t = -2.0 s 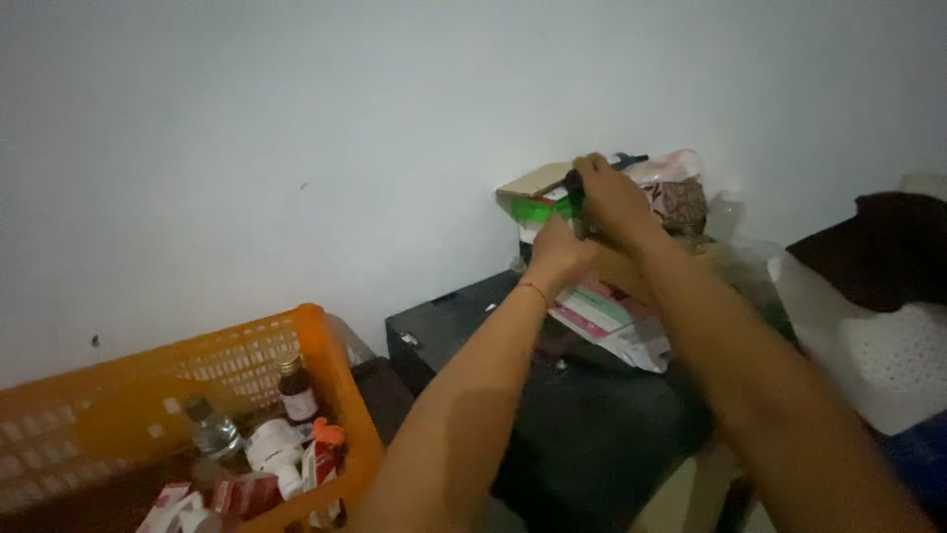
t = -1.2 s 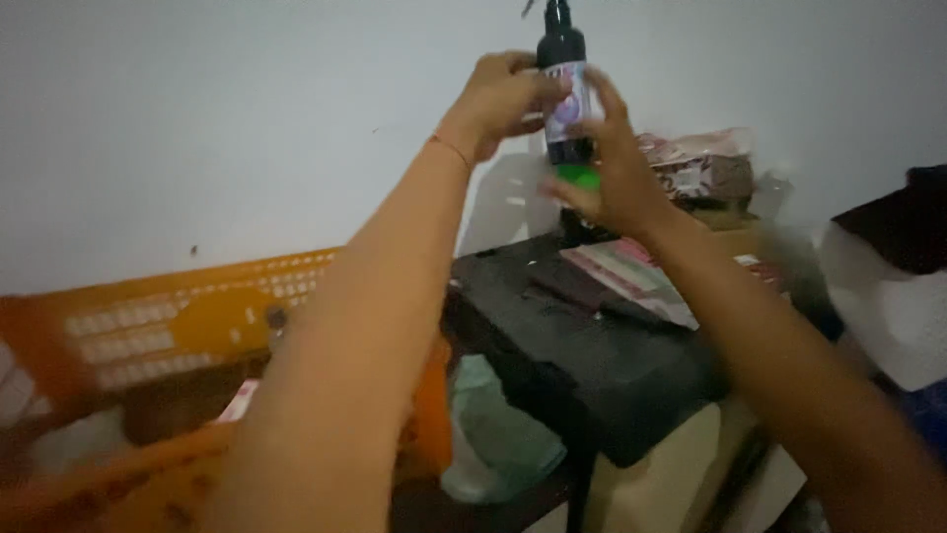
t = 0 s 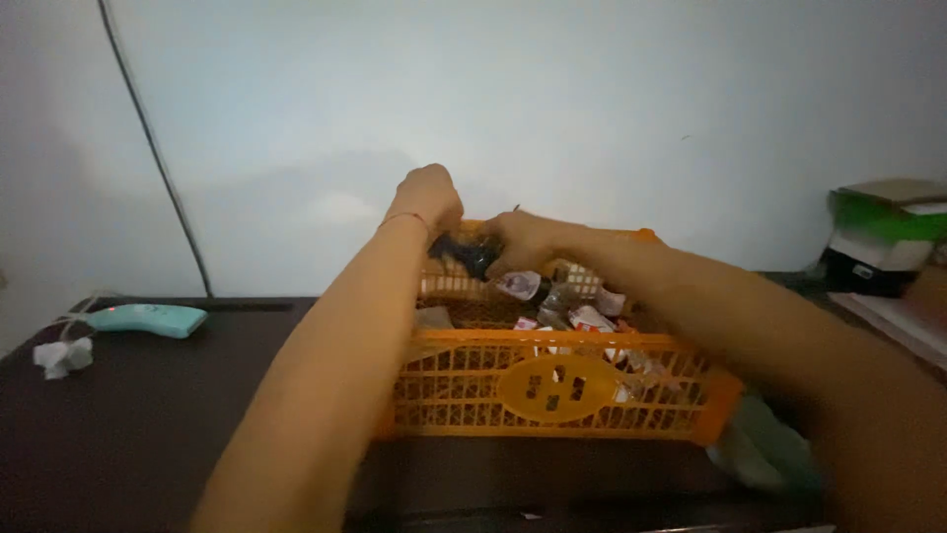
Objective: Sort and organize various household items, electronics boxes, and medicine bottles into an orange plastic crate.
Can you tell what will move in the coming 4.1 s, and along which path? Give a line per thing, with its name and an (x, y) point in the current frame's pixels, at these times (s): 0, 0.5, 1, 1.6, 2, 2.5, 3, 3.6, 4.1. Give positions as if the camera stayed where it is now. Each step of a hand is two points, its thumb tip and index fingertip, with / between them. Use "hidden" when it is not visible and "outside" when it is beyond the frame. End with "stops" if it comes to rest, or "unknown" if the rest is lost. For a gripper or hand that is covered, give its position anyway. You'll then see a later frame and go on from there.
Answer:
black spray bottle with purple label: (503, 275) (476, 319) stops
brown cardboard sheet: (897, 190) (897, 190) (897, 190) (909, 187) (916, 173) outside (840, 123) (691, 64) (545, 125)
white envelope with cardboard backing: hidden (937, 214) (937, 214) (915, 209) (841, 181) (854, 127) (700, 127) (517, 123) (476, 132)
left hand: (445, 205)/(442, 208) (541, 176)/(544, 162) (743, 207)/(743, 189) (808, 241)/(789, 233) (810, 217)/(772, 236) (858, 143)/(912, 161) (704, 155)/(707, 134) (504, 152)/(494, 119) (466, 162)/(455, 133)
right hand: (491, 279)/(482, 247) (560, 211)/(560, 196) (893, 174)/(859, 210) (849, 194)/(816, 203) (872, 191)/(845, 197) (940, 198)/(888, 215) (783, 178)/(751, 191) (653, 141)/(626, 148) (557, 181)/(536, 182)

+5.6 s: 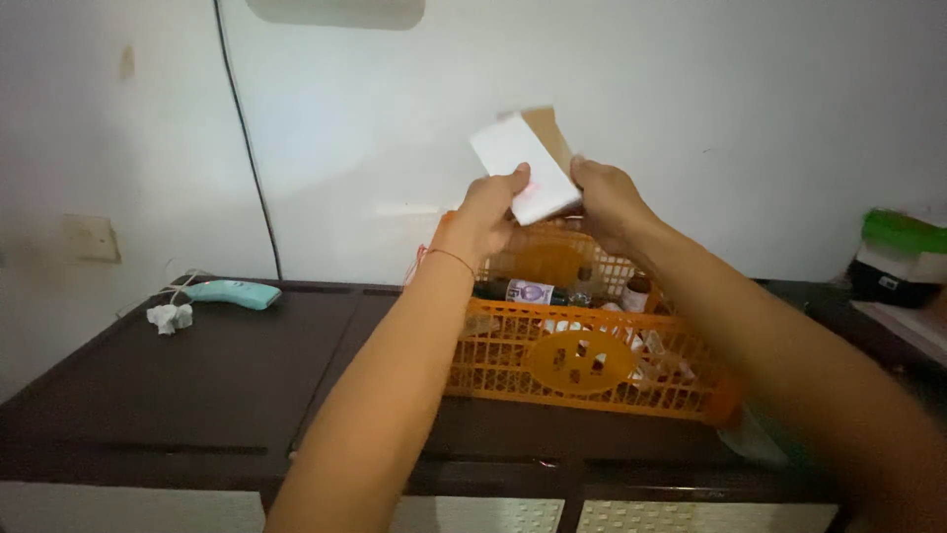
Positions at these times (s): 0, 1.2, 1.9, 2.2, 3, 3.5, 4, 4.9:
brown cardboard sheet: (546, 136) (542, 267) hidden hidden hidden hidden hidden hidden
white envelope with cardboard backing: (524, 169) (548, 247) (490, 355) (532, 375) stops
red and white toothbrush pack: outside outside outside outside outside outside outside (731, 148)
left hand: (526, 165)/(534, 172) (503, 228)/(489, 243) (498, 275)/(498, 272) (507, 287)/(509, 285) (803, 267)/(805, 239) (824, 281)/(826, 263) (821, 246)/(818, 225) (720, 187)/(717, 168)
right hand: (576, 159)/(555, 180) (552, 234)/(537, 230) (538, 345)/(522, 336) (530, 306)/(522, 302) outside (937, 216)/(924, 237) outside (752, 192)/(763, 167)

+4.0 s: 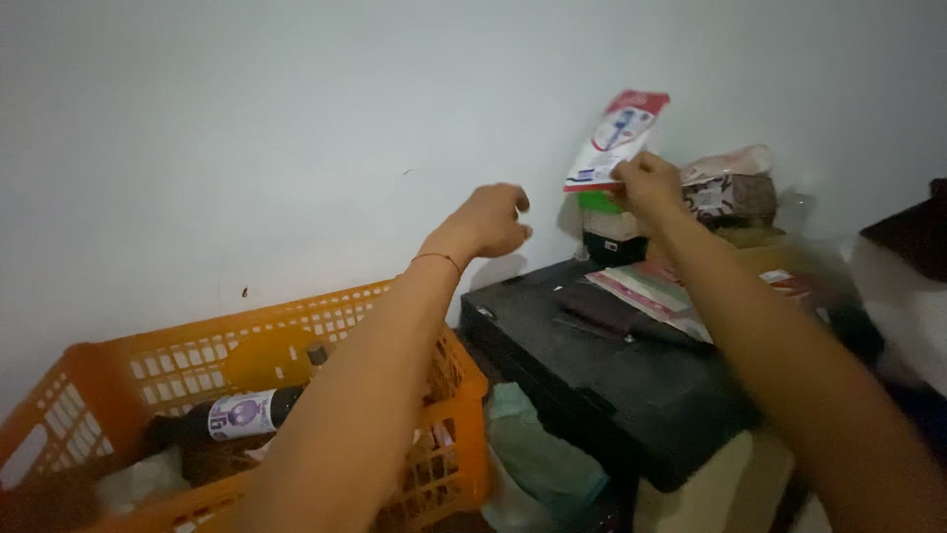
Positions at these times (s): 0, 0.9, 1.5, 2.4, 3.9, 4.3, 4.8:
red and white toothbrush pack: (617, 142) (345, 164) (247, 269) (221, 398) (191, 482) stops
left hand: (526, 231)/(522, 210) (380, 206)/(375, 184) (225, 257)/(230, 235) (85, 401)/(94, 359) (563, 241)/(557, 205) (593, 200)/(583, 216) (598, 197)/(591, 215)
right hand: (617, 168)/(620, 175) (406, 206)/(416, 173) (229, 218)/(234, 204) (150, 394)/(153, 374) (599, 242)/(603, 227) (648, 210)/(644, 203) (613, 245)/(611, 227)

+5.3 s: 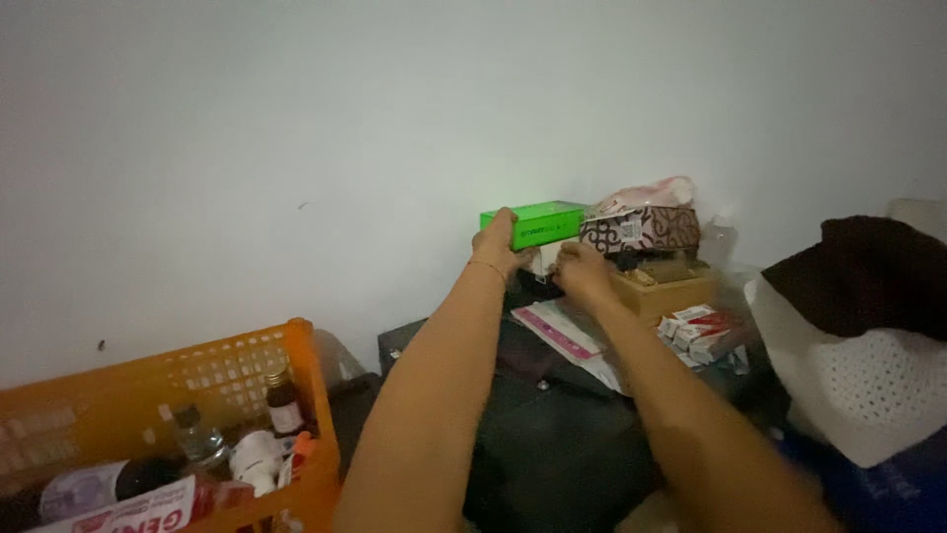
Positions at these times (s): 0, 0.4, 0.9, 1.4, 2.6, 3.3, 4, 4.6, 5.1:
green Smart 9 phone box: (533, 224) (499, 226) (485, 201) (255, 268) (48, 503) (44, 479) stops
OPPO phone box sleeve: (546, 258) (546, 258) (546, 258) (546, 258) (546, 258) (546, 258) (546, 258) (546, 258) (535, 236)
left hand: (513, 213)/(512, 224) (460, 221)/(459, 231) (399, 180)/(409, 188) (54, 330)/(110, 274) outside (67, 375)/(72, 297) (450, 227)/(422, 226) (532, 226)/(524, 245) (538, 246)/(529, 257)
right hand: (558, 259)/(557, 246) (559, 254)/(553, 254) (563, 215)/(550, 215) (345, 281)/(368, 222) (103, 486)/(123, 443) (162, 319)/(214, 266) (525, 248)/(555, 229) (569, 285)/(574, 274) (547, 280)/(538, 263)

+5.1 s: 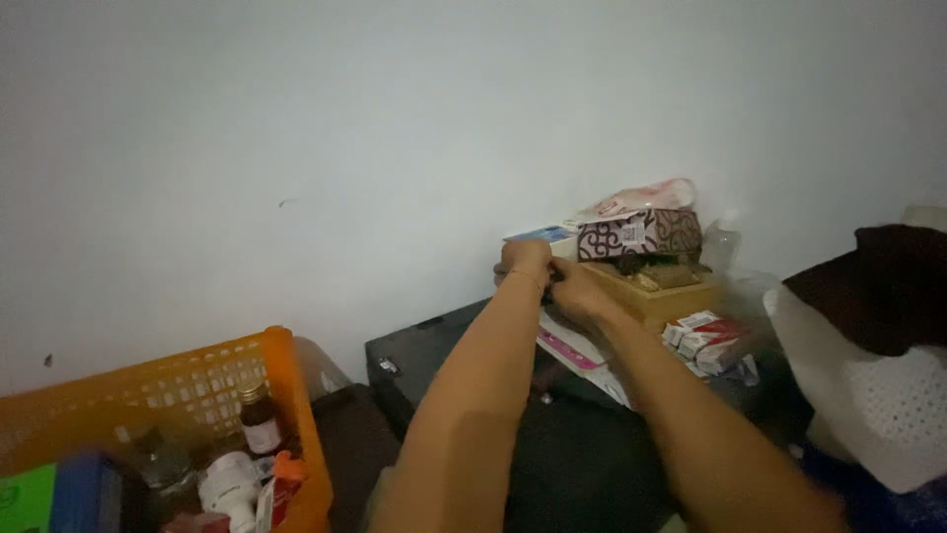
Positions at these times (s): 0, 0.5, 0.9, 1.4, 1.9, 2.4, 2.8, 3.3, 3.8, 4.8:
OPPO phone box sleeve: (543, 241) (510, 264) (513, 244) (391, 223) outside outside outside outside outside outside
plain white inner phone box: hidden hidden hidden (498, 225) (166, 265) (133, 254) outside outside outside (2, 413)
left hand: (541, 249)/(530, 260) (495, 270)/(476, 271) (454, 249)/(444, 252) (332, 210)/(335, 216) outside outside outside outside outside outside
right hand: (551, 286)/(540, 267) (557, 286)/(556, 273) (587, 218)/(571, 214) (506, 227)/(500, 231) (117, 282)/(161, 257) (173, 268)/(219, 252) outside/(1, 299) outside outside outside/(17, 395)

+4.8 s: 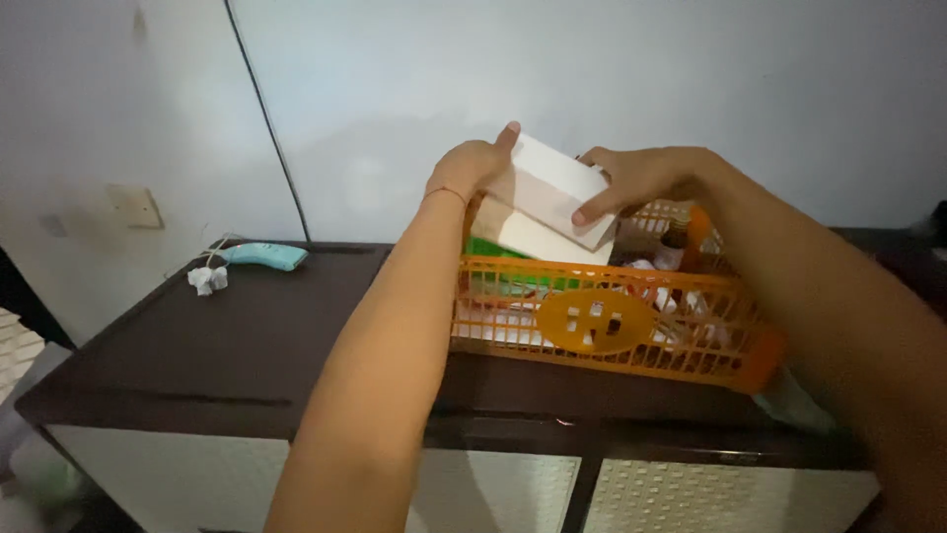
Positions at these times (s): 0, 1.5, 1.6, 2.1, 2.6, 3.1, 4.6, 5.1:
OPPO phone box sleeve: (540, 237) (600, 259) stops
plain white inner phone box: (552, 188) (488, 264) stops
small clear plastic piece: hidden hidden hidden hidden (932, 240) outside hidden hidden
left hand: (515, 125)/(494, 163) outside outside (935, 237)/(932, 223) (904, 238)/(891, 230) outside (872, 160)/(864, 152) outside
right hand: (577, 220)/(587, 172) outside outside outside outside outside (915, 170)/(938, 146) outside

